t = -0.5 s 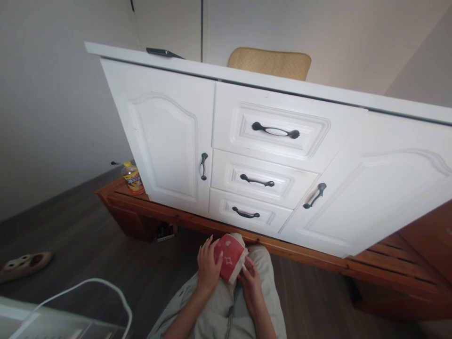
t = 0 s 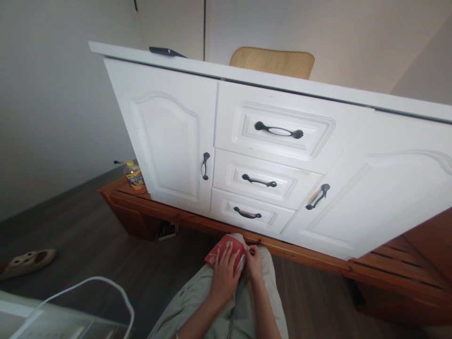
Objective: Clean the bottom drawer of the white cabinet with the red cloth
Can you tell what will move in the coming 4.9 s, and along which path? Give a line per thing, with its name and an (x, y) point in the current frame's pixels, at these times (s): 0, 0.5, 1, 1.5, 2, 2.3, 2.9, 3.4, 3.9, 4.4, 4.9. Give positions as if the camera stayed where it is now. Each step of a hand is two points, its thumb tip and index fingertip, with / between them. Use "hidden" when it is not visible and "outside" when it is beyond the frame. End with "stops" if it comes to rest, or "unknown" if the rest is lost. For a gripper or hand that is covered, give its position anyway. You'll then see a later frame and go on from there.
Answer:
left hand: (235, 267)/(237, 251) (237, 267)/(237, 250) (237, 271)/(242, 253) (234, 272)/(242, 254) (235, 272)/(242, 254) (235, 274)/(243, 257) (241, 277)/(249, 270) (241, 281)/(248, 279) (238, 273)/(240, 261) (240, 277)/(243, 256) (242, 277)/(247, 274)
right hand: (245, 246)/(247, 251) (249, 243)/(250, 249) (250, 249)/(254, 250) (250, 260)/(253, 254) (256, 262)/(250, 259) (250, 257)/(243, 256) (246, 261)/(240, 254) (242, 267)/(239, 259) (240, 271)/(241, 257) (244, 261)/(240, 253) (257, 257)/(241, 253)

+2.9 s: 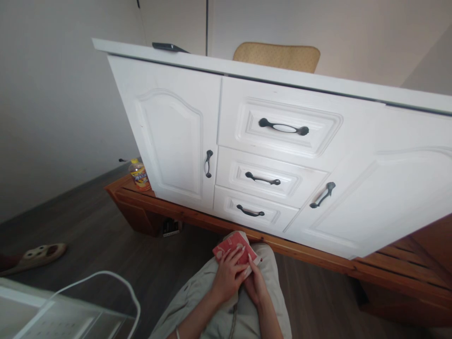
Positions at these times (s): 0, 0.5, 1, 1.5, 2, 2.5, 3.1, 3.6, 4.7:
left hand: (245, 274)/(252, 267) (245, 278)/(251, 276) (242, 270)/(244, 259) (243, 274)/(246, 254) (246, 274)/(250, 272) (244, 274)/(246, 265) (240, 275)/(250, 257) (240, 277)/(252, 266) (246, 273)/(250, 256)
right hand: (250, 258)/(243, 252) (245, 265)/(242, 256) (244, 268)/(244, 255) (247, 259)/(243, 251) (261, 255)/(244, 250) (247, 265)/(245, 255) (242, 262)/(243, 253) (244, 259)/(242, 255) (259, 257)/(247, 252)

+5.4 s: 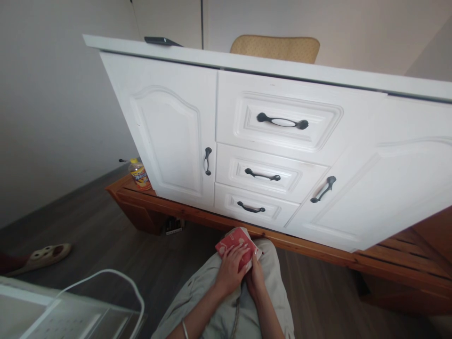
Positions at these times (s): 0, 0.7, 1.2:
red patterned cloth: (237, 248) (238, 247) (248, 254)
left hand: (245, 266)/(249, 251) (245, 271)/(247, 249) (228, 250)/(229, 241)
right hand: (252, 252)/(246, 249) (246, 257)/(242, 249) (257, 255)/(256, 250)

